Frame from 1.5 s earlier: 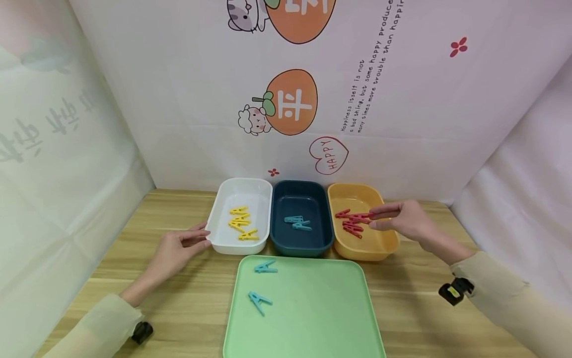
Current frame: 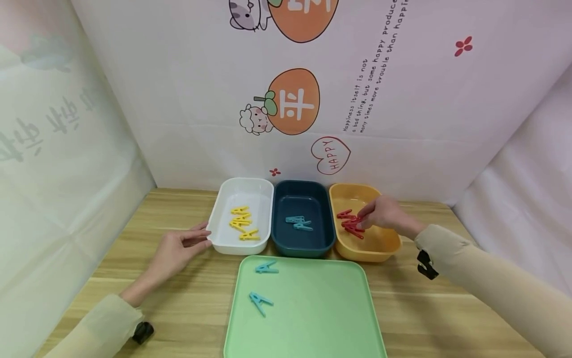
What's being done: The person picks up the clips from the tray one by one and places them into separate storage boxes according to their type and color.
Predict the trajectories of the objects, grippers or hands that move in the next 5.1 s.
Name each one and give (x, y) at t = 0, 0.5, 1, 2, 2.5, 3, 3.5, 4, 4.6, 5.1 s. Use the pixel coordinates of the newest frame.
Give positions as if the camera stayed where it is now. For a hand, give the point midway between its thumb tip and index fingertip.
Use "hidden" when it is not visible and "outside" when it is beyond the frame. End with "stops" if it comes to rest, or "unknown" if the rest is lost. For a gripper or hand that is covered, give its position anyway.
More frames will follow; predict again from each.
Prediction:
red plastic clip: (351, 223) (350, 229) (353, 242) stops
right hand: (363, 222) (361, 228) (375, 221) (384, 245) (368, 276) (351, 289) (336, 291) (319, 288) (295, 280) (280, 274)

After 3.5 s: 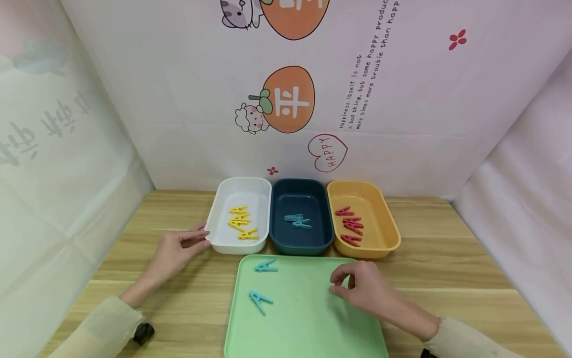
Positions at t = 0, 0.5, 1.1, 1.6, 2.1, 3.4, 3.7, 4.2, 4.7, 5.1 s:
light blue plastic clip: (266, 266) (266, 266) (266, 266) (266, 266) (265, 270) (281, 279) (285, 280) (291, 282) (298, 283) (304, 283)
right hand: (335, 288) (317, 286) (294, 278) (279, 273) (277, 277) (293, 283) (298, 285) (302, 287) (308, 288) (315, 284)

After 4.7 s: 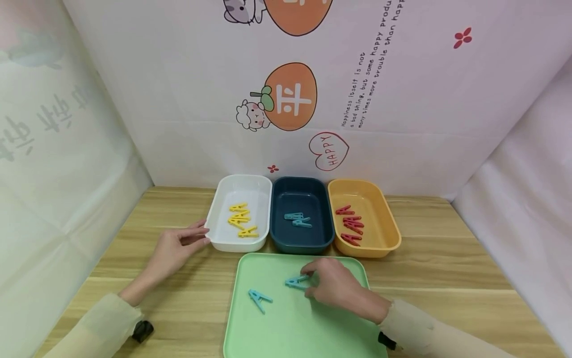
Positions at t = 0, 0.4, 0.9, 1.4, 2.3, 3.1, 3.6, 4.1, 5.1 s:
light blue plastic clip: (298, 282) (304, 283) (312, 283) (317, 271) (315, 231) (296, 215) (294, 219) (288, 222) (291, 228)
right hand: (308, 287) (315, 284) (324, 282) (329, 270) (330, 232) (310, 214) (303, 217) (299, 218) (333, 238)

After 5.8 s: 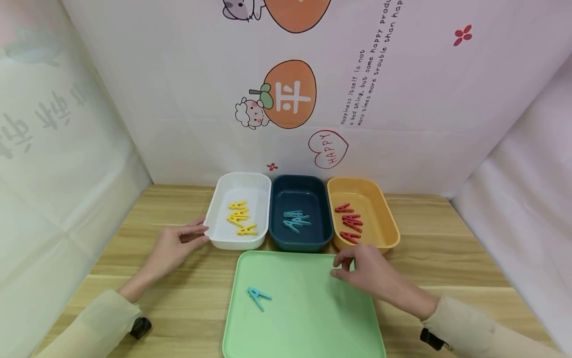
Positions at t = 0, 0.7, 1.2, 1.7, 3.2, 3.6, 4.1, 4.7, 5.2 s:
light blue plastic clip: (258, 296) (258, 296) (258, 296) (257, 295) (282, 296) (286, 296) (296, 293) (303, 291) (311, 289)
right hand: (337, 272) (317, 285) (289, 295) (263, 302) (294, 302) (298, 303) (306, 298) (315, 298) (322, 291)

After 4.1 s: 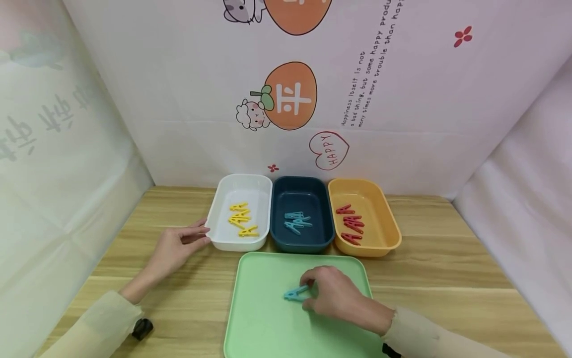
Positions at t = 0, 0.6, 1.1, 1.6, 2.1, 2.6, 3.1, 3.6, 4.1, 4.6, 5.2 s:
light blue plastic clip: (297, 294) (304, 293) (313, 290) (319, 291) (323, 292) (326, 276) (327, 246) (316, 219) (306, 207) (303, 200) (294, 201)
right hand: (307, 299) (317, 299) (323, 292) (331, 294) (335, 292) (339, 276) (341, 247) (331, 220) (317, 208) (313, 199) (304, 199)

